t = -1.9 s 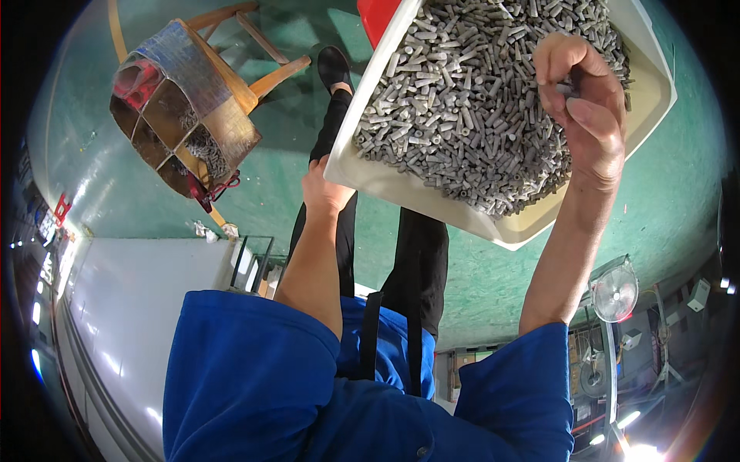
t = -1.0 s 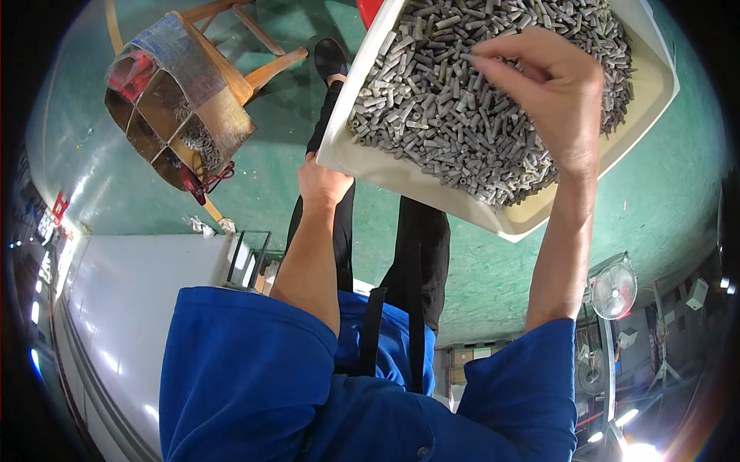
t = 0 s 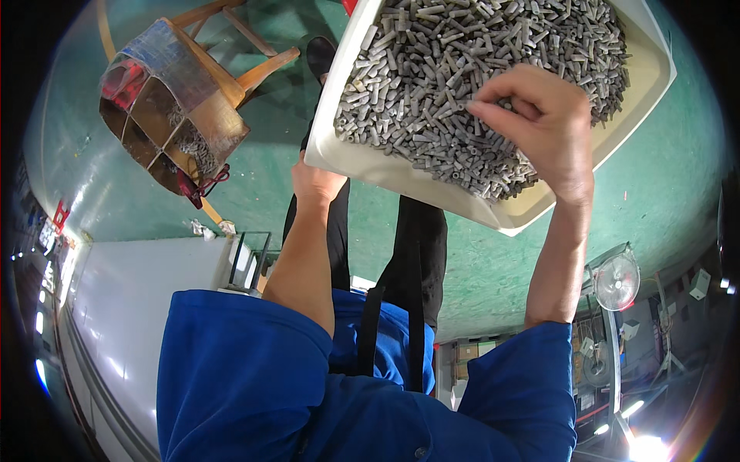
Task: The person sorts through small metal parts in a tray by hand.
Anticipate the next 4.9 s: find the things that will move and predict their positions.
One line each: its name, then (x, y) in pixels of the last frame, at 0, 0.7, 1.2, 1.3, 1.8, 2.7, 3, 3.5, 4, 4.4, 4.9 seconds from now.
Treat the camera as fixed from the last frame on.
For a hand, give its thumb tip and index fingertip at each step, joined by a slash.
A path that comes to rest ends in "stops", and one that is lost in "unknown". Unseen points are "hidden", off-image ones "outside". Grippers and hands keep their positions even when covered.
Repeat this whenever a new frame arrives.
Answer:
handful of small grey metal parts: (472, 104) (463, 99) (456, 96) (455, 96) hidden hidden (474, 128) (421, 123) (380, 121) (354, 121) hidden
left hand: (340, 158)/(332, 148) (343, 157)/(335, 145) (343, 161)/(335, 149) (343, 163)/(335, 150) (341, 166)/(334, 153) (335, 164)/(328, 153) (330, 167)/(326, 162) (323, 171)/(318, 168) (321, 173)/(315, 172) (318, 170)/(313, 170) (315, 170)/(312, 170)
right hand: (493, 112)/(500, 104) (470, 101)/(480, 82) (465, 101)/(471, 80) (471, 108)/(475, 89) (463, 105)/(470, 86) (429, 123)/(428, 115) (433, 134)/(434, 134) (357, 130)/(360, 120) (366, 131)/(370, 118) (370, 120)/(376, 108) (329, 149)/(329, 140)

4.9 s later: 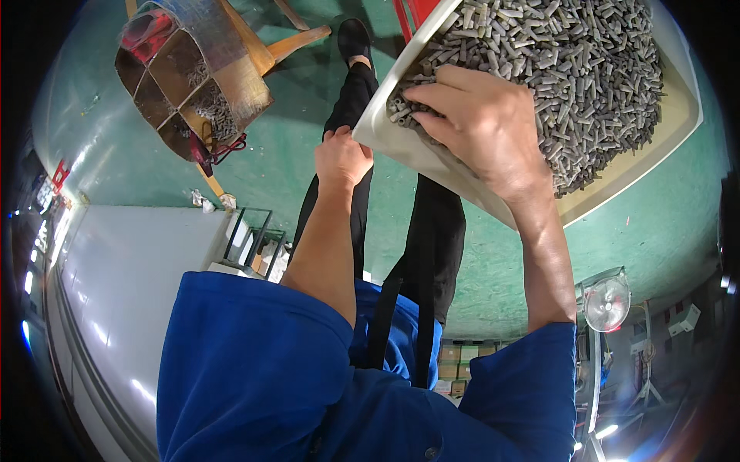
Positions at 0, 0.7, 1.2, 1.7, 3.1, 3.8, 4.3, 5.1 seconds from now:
left hand: (359, 145)/(355, 143) (357, 149)/(351, 149) (376, 173)/(377, 160) (676, 192)/(610, 154) unknown
right hand: (433, 114)/(436, 104) (462, 119)/(480, 106) (690, 240)/(667, 242) (679, 252)/(674, 264) (689, 269)/(683, 281) (698, 258)/(694, 273) (698, 264)/(693, 277) (715, 265)/(705, 265)

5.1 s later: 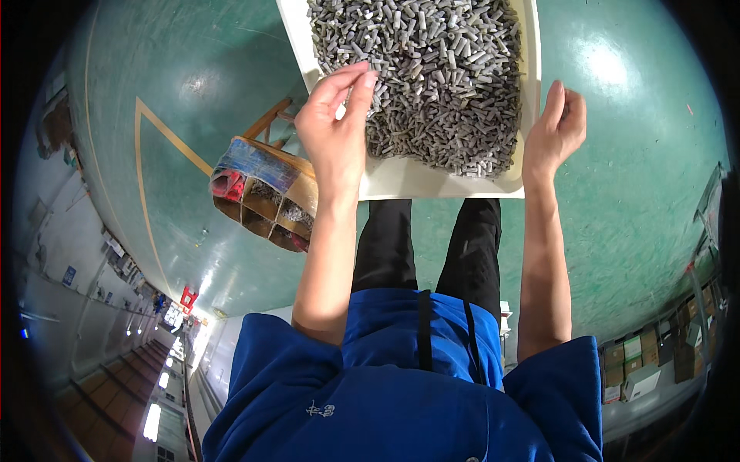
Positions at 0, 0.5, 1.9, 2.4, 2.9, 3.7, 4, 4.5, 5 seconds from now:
handful of small grey metal parts: hidden hidden outside (447, 0) outside outside outside (297, 26) (323, 21)
left hand: (371, 79)/(368, 73) (475, 41)/(472, 29) outside (458, 10)/outside outside outside outside (330, 13)/(322, 4) (426, 77)/(411, 46)
right hand: (551, 83)/(550, 98) (564, 66)/(554, 82) (564, 56)/(554, 78) (562, 58)/(553, 79) (573, 62)/(561, 80) (578, 65)/(566, 83) (570, 58)/(557, 74) (542, 52)/(534, 72) (527, 49)/(517, 70)

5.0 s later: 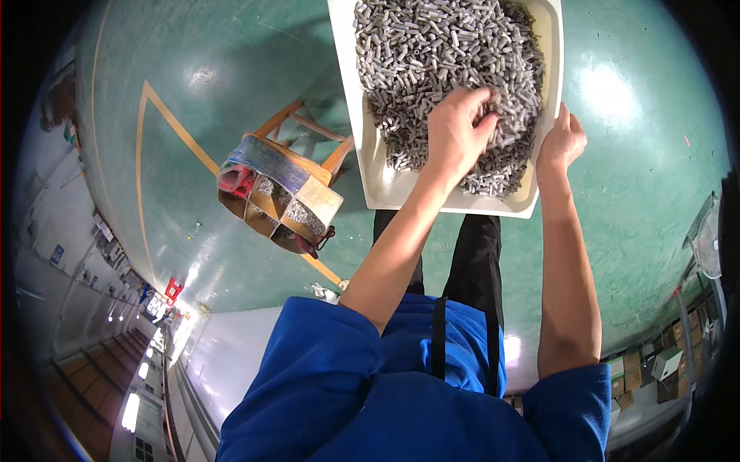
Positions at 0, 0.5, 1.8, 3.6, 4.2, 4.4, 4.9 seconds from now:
handful of small grey metal parts: (420, 51) (440, 54) hidden (475, 98) (485, 96) (506, 96) (513, 104)
left hand: (494, 118)/(487, 92) (447, 59)/(440, 51) (454, 82)/(456, 79) (482, 103)/(479, 96) (508, 99)/(507, 94) (517, 103)/(516, 92) (521, 107)/(530, 100)
right hand: (563, 104)/(551, 118) (562, 109)/(552, 119) (569, 109)/(560, 117) (571, 115)/(561, 128) (575, 114)/(566, 123) stops

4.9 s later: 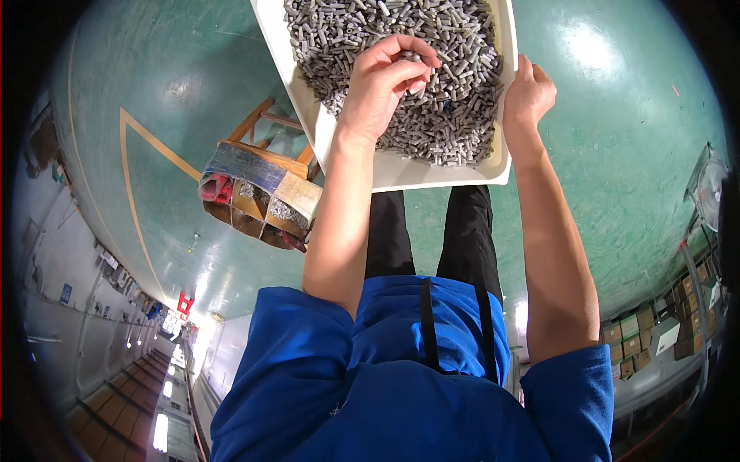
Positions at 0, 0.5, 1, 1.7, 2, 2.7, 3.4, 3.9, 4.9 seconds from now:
handful of small grey metal parts: (410, 60) (403, 53) (415, 48) (425, 42) (444, 39) (364, 45) (293, 62) (289, 66) (310, 53)
left hand: (422, 61)/(433, 50) (427, 44)/(432, 51) (455, 55)/(451, 38) (454, 49)/(455, 32) (454, 44)/(459, 27) (443, 40)/(436, 32) (310, 42)/(306, 40) (315, 45)/(304, 43) (329, 44)/(320, 40)
right hand: (521, 57)/(516, 75) (527, 57)/(520, 74) (526, 57)/(520, 70) (526, 58)/(519, 68) (523, 58)/(519, 68) (514, 55)/(509, 67) (504, 58)/(501, 69) (507, 56)/(502, 74) (502, 60)/(502, 67)

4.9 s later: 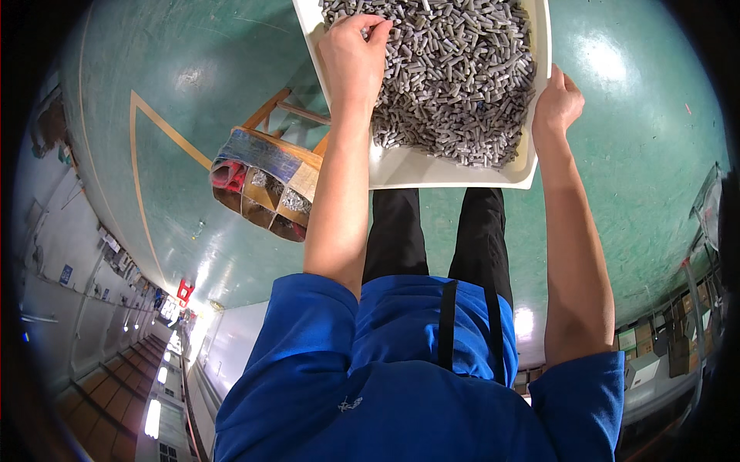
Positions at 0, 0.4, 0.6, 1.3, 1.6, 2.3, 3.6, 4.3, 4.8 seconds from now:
handful of small grey metal parts: (368, 31) (360, 58) (378, 57) (367, 71) (393, 42) hidden hidden hidden hidden
left hand: (389, 25)/(379, 20) (353, 34)/(369, 43) (399, 64)/(395, 49) (375, 42)/(383, 47) (406, 44)/(399, 39) (396, 57)/(405, 62) (355, 36)/(368, 34) (337, 11)/(326, 5) (337, 12)/(347, 21)

